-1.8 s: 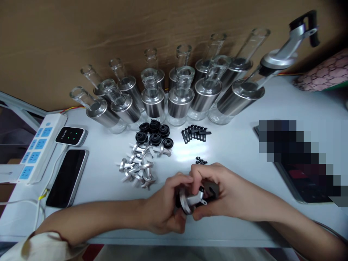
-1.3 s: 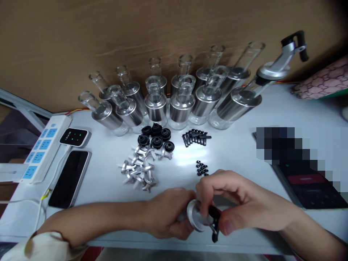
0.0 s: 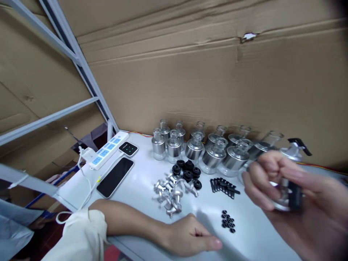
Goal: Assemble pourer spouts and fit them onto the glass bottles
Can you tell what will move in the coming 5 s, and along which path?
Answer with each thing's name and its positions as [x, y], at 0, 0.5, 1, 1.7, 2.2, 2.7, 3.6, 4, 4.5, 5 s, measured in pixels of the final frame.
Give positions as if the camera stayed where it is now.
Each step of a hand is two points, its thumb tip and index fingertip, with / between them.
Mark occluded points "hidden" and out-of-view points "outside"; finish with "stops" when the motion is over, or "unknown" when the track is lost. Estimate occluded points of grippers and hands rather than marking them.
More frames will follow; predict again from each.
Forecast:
silver pourer spout with black lever: [287, 196] [305, 163] [317, 142] hidden hidden [239, 158] [231, 166] [229, 166] [213, 164] [205, 166]
glass bottle with steel sleeve: [234, 159] [234, 159] [234, 159] [236, 194] [239, 232] [214, 233] [209, 228] [210, 226] [209, 228] [206, 224]
left hand: [225, 248]/[191, 240] [224, 249]/[192, 242] [206, 250]/[198, 251] [211, 251]/[216, 232] outside/[215, 200] outside/[219, 246] outside/[217, 229] [225, 260]/[219, 223] outside/[216, 221] [217, 259]/[214, 221]

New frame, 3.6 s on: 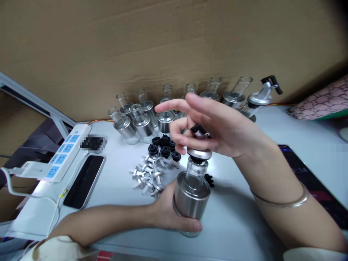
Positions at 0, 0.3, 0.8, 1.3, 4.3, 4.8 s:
silver pourer spout with black lever: [200, 145] [197, 145] [183, 157] [172, 161] [227, 89] [220, 93]
glass bottle with steel sleeve: [191, 197] [192, 195] [192, 197] [190, 195] [211, 119] [208, 120]
left hand: [207, 234]/[199, 196] [208, 232]/[200, 190] [204, 234]/[197, 189] [201, 232]/[195, 190] [203, 214]/[208, 212] [203, 213]/[209, 213]
right hand: [171, 104]/[156, 113] [172, 112]/[160, 110] [168, 102]/[164, 137] [156, 105]/[166, 138] [214, 104]/[220, 85] [209, 106]/[214, 81]

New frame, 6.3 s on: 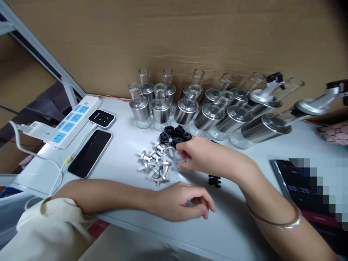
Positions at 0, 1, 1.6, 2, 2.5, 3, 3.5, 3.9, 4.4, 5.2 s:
silver pourer spout body: [182, 159] [200, 171] [196, 182] [200, 191] [199, 182] [198, 187] [196, 190] [196, 191] [197, 192] [199, 180]
small black spout tip: hidden hidden hidden hidden hidden [214, 171] [215, 171] [209, 173] [204, 178] [211, 174]
left hand: [206, 209]/[213, 215] [202, 175]/[201, 187] [205, 189]/[199, 194] [217, 211]/[202, 205] [210, 196]/[200, 190] [217, 203]/[193, 206] [215, 210]/[193, 206] [215, 214]/[191, 204] [215, 216]/[191, 204] [213, 196]/[201, 195]
right hand: [183, 164]/[190, 163] [207, 183]/[207, 186] [223, 166]/[223, 169] [215, 168]/[212, 171] [215, 164]/[212, 166] [211, 169]/[213, 172] [212, 173]/[214, 172] [209, 175]/[207, 172] [202, 179]/[200, 176] [208, 176]/[209, 173]

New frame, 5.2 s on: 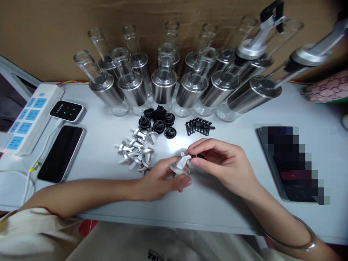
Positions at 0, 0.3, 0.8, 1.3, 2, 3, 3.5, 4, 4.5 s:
silver pourer spout body: [181, 165] [180, 167] [181, 169] [182, 170] [194, 141] [219, 177] [214, 164] [201, 149] [196, 152]
small black spout tip: [193, 157] [192, 158] [194, 160] [195, 162] hidden [217, 155] [214, 145] [213, 146] [211, 146]
black ribbed stopper: [159, 126] [159, 126] [159, 126] [159, 126] [159, 126] [177, 160] [190, 163] [190, 161] [187, 160]
left hand: [194, 182]/[185, 179] [193, 181]/[184, 180] [195, 186]/[187, 183] [195, 187]/[185, 186] [195, 188]/[189, 188] [189, 167]/[186, 166] [194, 174]/[190, 174] [193, 167]/[186, 178] [192, 168]/[185, 176]
right hand: [189, 160]/[190, 156] [192, 156]/[189, 153] [195, 158]/[181, 139] [196, 158]/[192, 143] [191, 124]/[184, 131] [219, 162]/[203, 169] [210, 150]/[200, 156] [204, 140]/[198, 138] [196, 150]/[196, 147]

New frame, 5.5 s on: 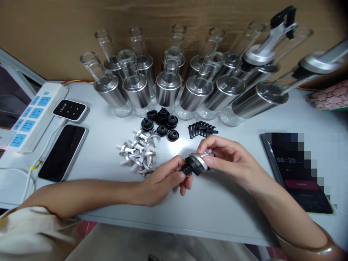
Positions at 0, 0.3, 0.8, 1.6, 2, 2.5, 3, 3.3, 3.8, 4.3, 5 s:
silver pourer spout body: [200, 160] [203, 163] [204, 167] [201, 169] [199, 169] [196, 162] [190, 158] [190, 159] [192, 161] [193, 160] [186, 164]
left hand: [190, 172]/[186, 179] [192, 174]/[187, 182] [191, 174]/[186, 182] [192, 175]/[187, 183] [190, 174]/[187, 184] [186, 170]/[190, 175] [189, 170]/[179, 165] [190, 172]/[185, 157] [190, 172]/[188, 157] [190, 171]/[186, 158] [188, 174]/[184, 161]
right hand: [202, 157]/[202, 156] [205, 159]/[207, 159] [208, 167]/[211, 164] [204, 167]/[209, 167] [203, 168]/[209, 168] [199, 161]/[201, 161] [190, 166]/[185, 155] [192, 166]/[185, 153] [194, 170]/[187, 157] [196, 170]/[187, 157] [191, 175]/[190, 167]

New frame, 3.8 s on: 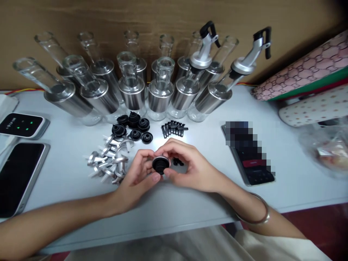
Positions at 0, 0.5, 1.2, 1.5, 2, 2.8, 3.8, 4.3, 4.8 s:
silver pourer spout body: [161, 162] [162, 161] [157, 166] [158, 169] [159, 168] [156, 157] [157, 163] stops
small black spout tip: hidden hidden hidden hidden hidden [150, 149] [154, 150] [157, 151] [158, 150]
black ribbed stopper: [160, 166] [161, 165] [158, 170] [158, 174] [159, 172] [157, 165] [157, 171] stops
black plastic lever: [183, 128] [183, 128] [183, 128] [183, 128] [183, 128] [183, 128] [184, 130] [183, 130] [167, 141]
left hand: [159, 173]/[158, 159] [159, 172]/[156, 160] [158, 176]/[156, 163] [158, 180]/[154, 169] [163, 178]/[155, 168] [154, 171]/[153, 158] [163, 177]/[161, 166] [165, 181]/[158, 150] [165, 179]/[162, 146]
right hand: [164, 170]/[156, 159] [166, 170]/[156, 159] [164, 176]/[161, 168] [164, 180]/[166, 171] [165, 178]/[170, 175] [158, 171]/[163, 160] [188, 131]/[187, 131] [188, 133]/[188, 134] [170, 150]/[176, 151]

